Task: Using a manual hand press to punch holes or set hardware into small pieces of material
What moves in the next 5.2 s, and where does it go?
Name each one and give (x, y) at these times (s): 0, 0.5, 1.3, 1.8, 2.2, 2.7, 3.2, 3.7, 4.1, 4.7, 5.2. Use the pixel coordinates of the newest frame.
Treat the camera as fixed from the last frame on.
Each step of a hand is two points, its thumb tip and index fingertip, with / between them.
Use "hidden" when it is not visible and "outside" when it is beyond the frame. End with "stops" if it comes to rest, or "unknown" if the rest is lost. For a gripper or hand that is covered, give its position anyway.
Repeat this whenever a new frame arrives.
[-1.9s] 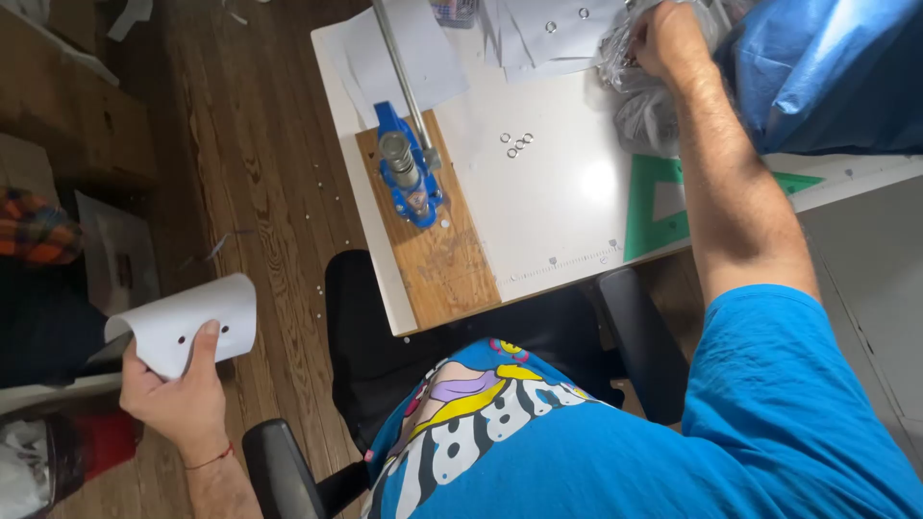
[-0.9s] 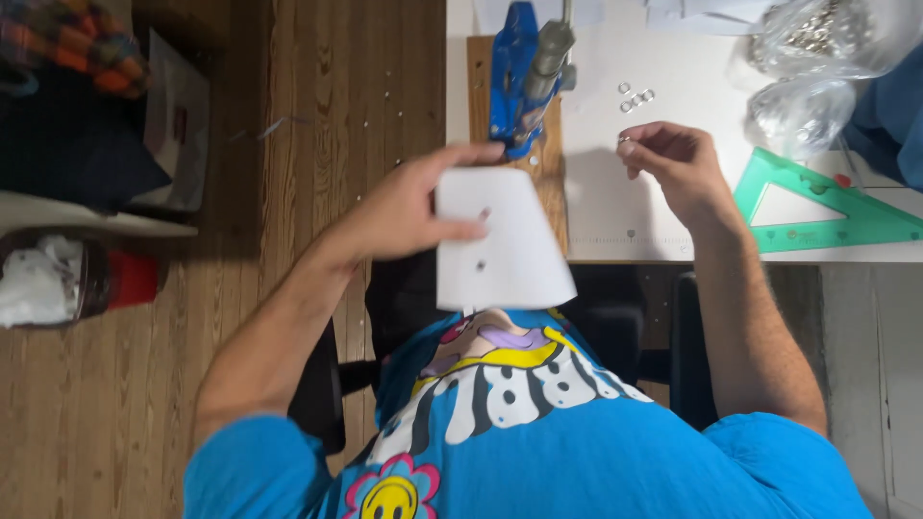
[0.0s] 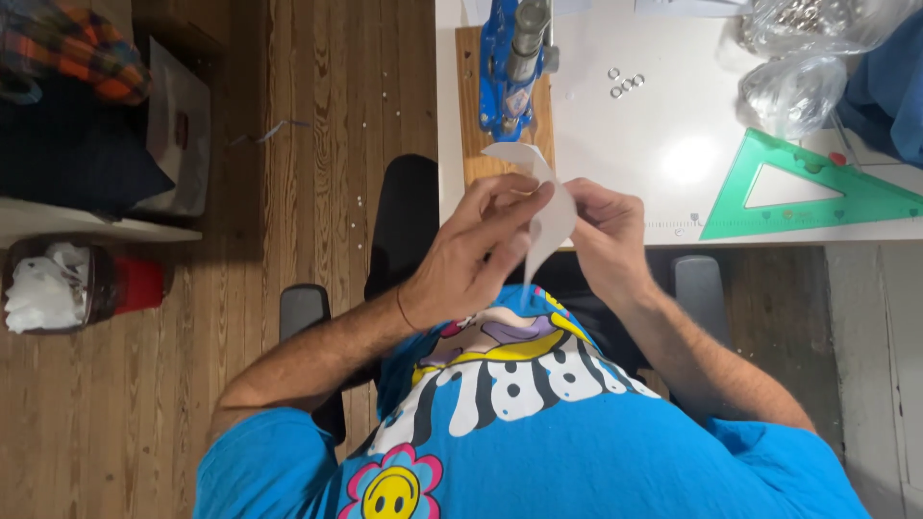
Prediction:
white sheet with two holes: (548, 219) (557, 257) (543, 255) (471, 228) (510, 247) (515, 246) (510, 207) (512, 176) (511, 175) (511, 169) (505, 160)
silver metal eyelet: hidden hidden hidden hidden hidden (516, 221) (514, 166) (517, 136) (520, 139) hidden hidden
small silver washer ring: (639, 78) (639, 78) (639, 78) (639, 78) (639, 78) (639, 78) (639, 78) (639, 78) (639, 78) (639, 78) (627, 147)
left hand: (527, 235)/(553, 189) (548, 246)/(527, 218) (533, 247)/(532, 192) (456, 225)/(457, 178) (504, 238)/(504, 200) (508, 219)/(494, 188) (501, 166)/(467, 143) (509, 130)/(471, 101) (511, 133)/(473, 108) (501, 123)/(504, 117) (519, 129)/(503, 110)
right hand: (539, 200)/(540, 202) (577, 241)/(550, 223) (551, 235)/(538, 240) (518, 193)/(511, 183) (568, 172)/(525, 172) (516, 216)/(519, 222) (523, 162)/(524, 177) (526, 130)/(524, 137) (529, 132)/(530, 147) (516, 112)/(520, 113) (670, 85)/(660, 78)

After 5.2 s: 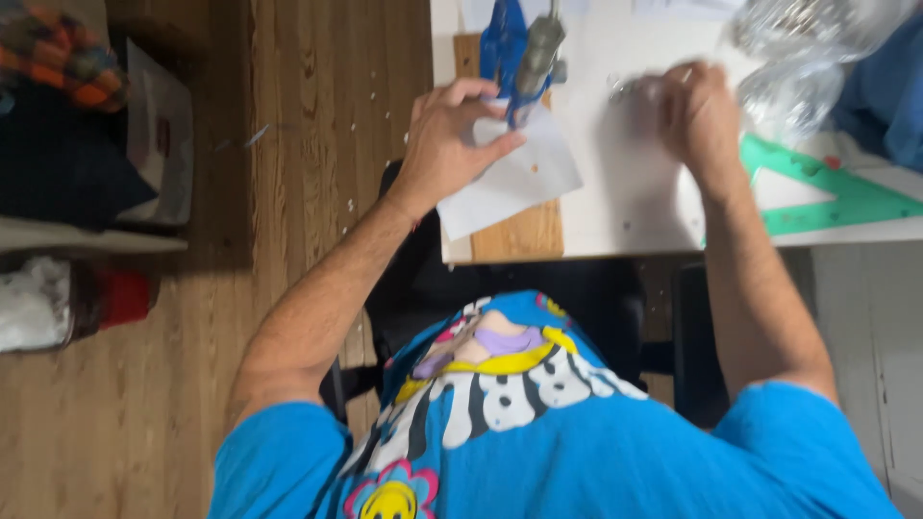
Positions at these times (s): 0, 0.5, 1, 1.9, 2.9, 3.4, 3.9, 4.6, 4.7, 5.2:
metal press lever with blue grip: (555, 7) (555, 7) hidden hidden hidden hidden (616, 40) (587, 77) (594, 103) (571, 126)
small silver washer ring: (626, 163) (618, 216) (655, 213) hidden hidden hidden hidden hidden hidden hidden
right hand: (668, 92)/(658, 86) (614, 253)/(622, 218) (662, 220)/(655, 243) (526, 133)/(541, 137) (620, 49)/(593, 58) unknown

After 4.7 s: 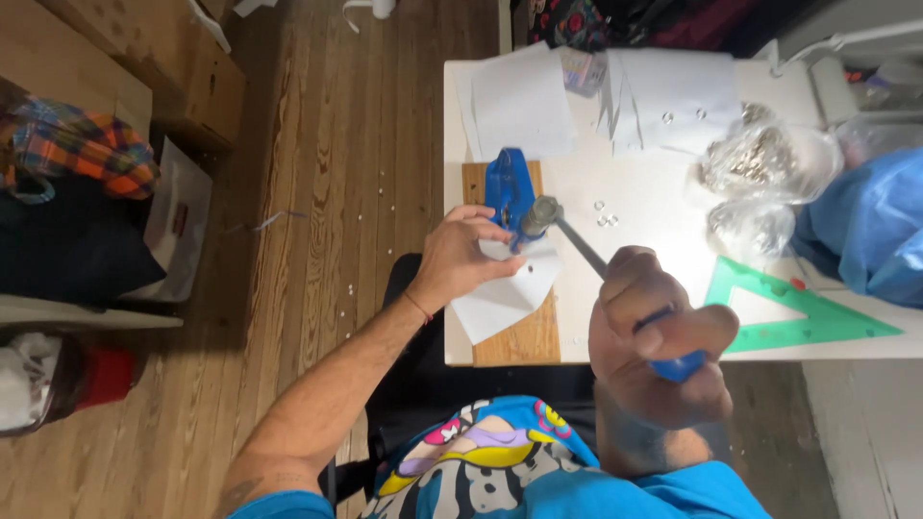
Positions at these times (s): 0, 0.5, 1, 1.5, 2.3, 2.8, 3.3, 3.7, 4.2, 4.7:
white sheet with two holes: (505, 291) (499, 286) (503, 286) (512, 286) (519, 336) (517, 337) (527, 330) (543, 342) (557, 364) (562, 365)
metal press lever with blue grip: (598, 265) (580, 282) (563, 181) (553, 124) hidden hidden hidden hidden hidden hidden
silver metal eyelet: hidden hidden hidden (514, 255) (513, 306) (503, 312) (504, 311) (518, 334) (530, 365) (535, 375)
left hand: (520, 261)/(511, 239) (519, 261)/(509, 243) (510, 264)/(503, 234) (513, 264)/(496, 208) (504, 330)/(500, 299) (492, 317)/(474, 260) (492, 311)/(458, 254) (501, 335)/(475, 278) (515, 368)/(485, 289) (518, 379)/(493, 325)
right hand: (705, 375)/(643, 350) (661, 413)/(626, 398) unknown

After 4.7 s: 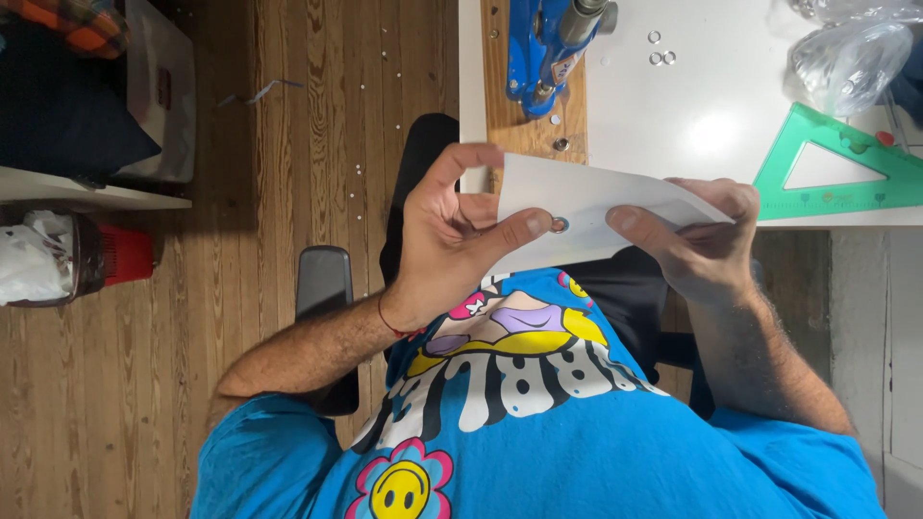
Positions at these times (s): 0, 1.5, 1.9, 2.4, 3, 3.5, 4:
white sheet with two holes: (591, 213) (616, 280) (570, 229) (591, 211) (605, 230) (615, 245) (604, 218)
silver metal eyelet: (558, 225) (571, 281) (544, 200) (560, 192) (575, 225) (574, 233) (572, 240)
left hand: (538, 222)/(511, 158) (544, 286)/(554, 292) (537, 205)/(531, 156) (539, 218)/(510, 124) (546, 250)/(524, 150) (538, 252)/(520, 184) (517, 256)/(534, 257)
right hand: (621, 217)/(647, 206) (710, 313)/(660, 289) (612, 196)/(611, 169) (631, 187)/(642, 167) (680, 204)/(687, 184) (688, 223)/(697, 190) (708, 167)/(690, 139)

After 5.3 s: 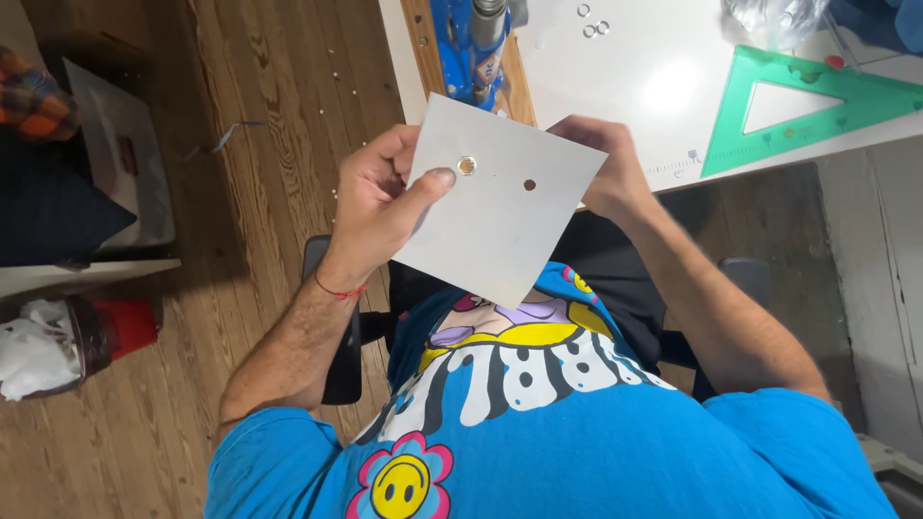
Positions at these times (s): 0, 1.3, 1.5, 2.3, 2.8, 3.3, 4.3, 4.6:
white sheet with two holes: (493, 199) (481, 210) (456, 218) (439, 168) (441, 148) (471, 148) (451, 141) (454, 144)
silver metal eyelet: (467, 166) (466, 175) (450, 181) (434, 140) (424, 114) hidden hidden hidden
small silver washer ring: (603, 27) (603, 27) (603, 27) (603, 27) (603, 27) (603, 27) (605, 192) (609, 175)
left hand: (457, 171)/(453, 145) (476, 177)/(454, 163) (460, 179)/(440, 166) (434, 115)/(419, 113) (437, 117)/(385, 76) (490, 99)/(461, 86) stops
right hand: (543, 173)/(532, 146) (524, 183)/(525, 163) (512, 184)/(508, 167) (492, 89)/(490, 84) (491, 80)/(498, 51) (614, 43)/(597, 16) (595, 210)/(589, 195) (613, 177)/(611, 176)

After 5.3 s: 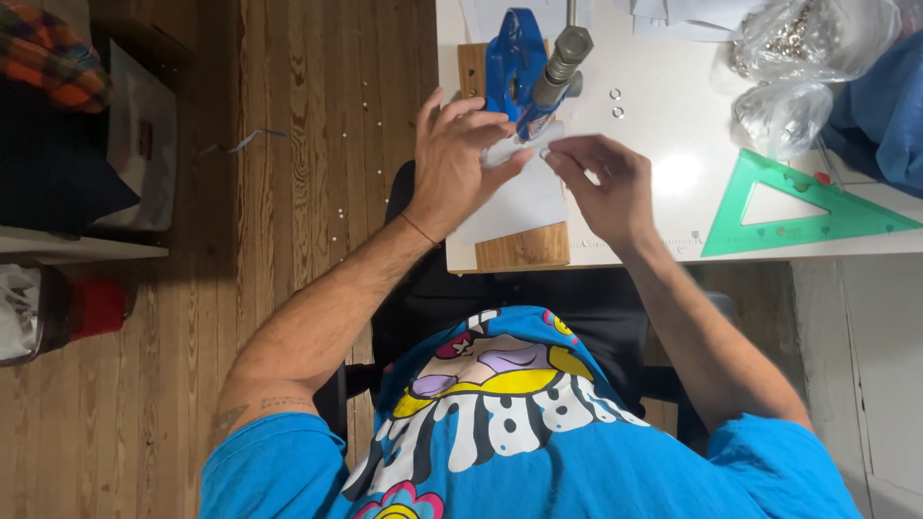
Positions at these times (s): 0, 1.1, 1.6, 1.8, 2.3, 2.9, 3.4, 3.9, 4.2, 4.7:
metal press lever with blue grip: (571, 10) (571, 10) (590, 12) (603, 14) (708, 27) (742, 44) (721, 93) hidden (671, 191) (682, 166)
left hand: (532, 155)/(512, 133) (531, 155)/(517, 136) (522, 163)/(508, 141) (521, 161)/(508, 139) (525, 156)/(507, 139) outside outside/(531, 28) outside/(535, 22) outside/(529, 20) outside/(533, 20)
right hand: (548, 155)/(552, 153) (622, 91)/(611, 84) unknown

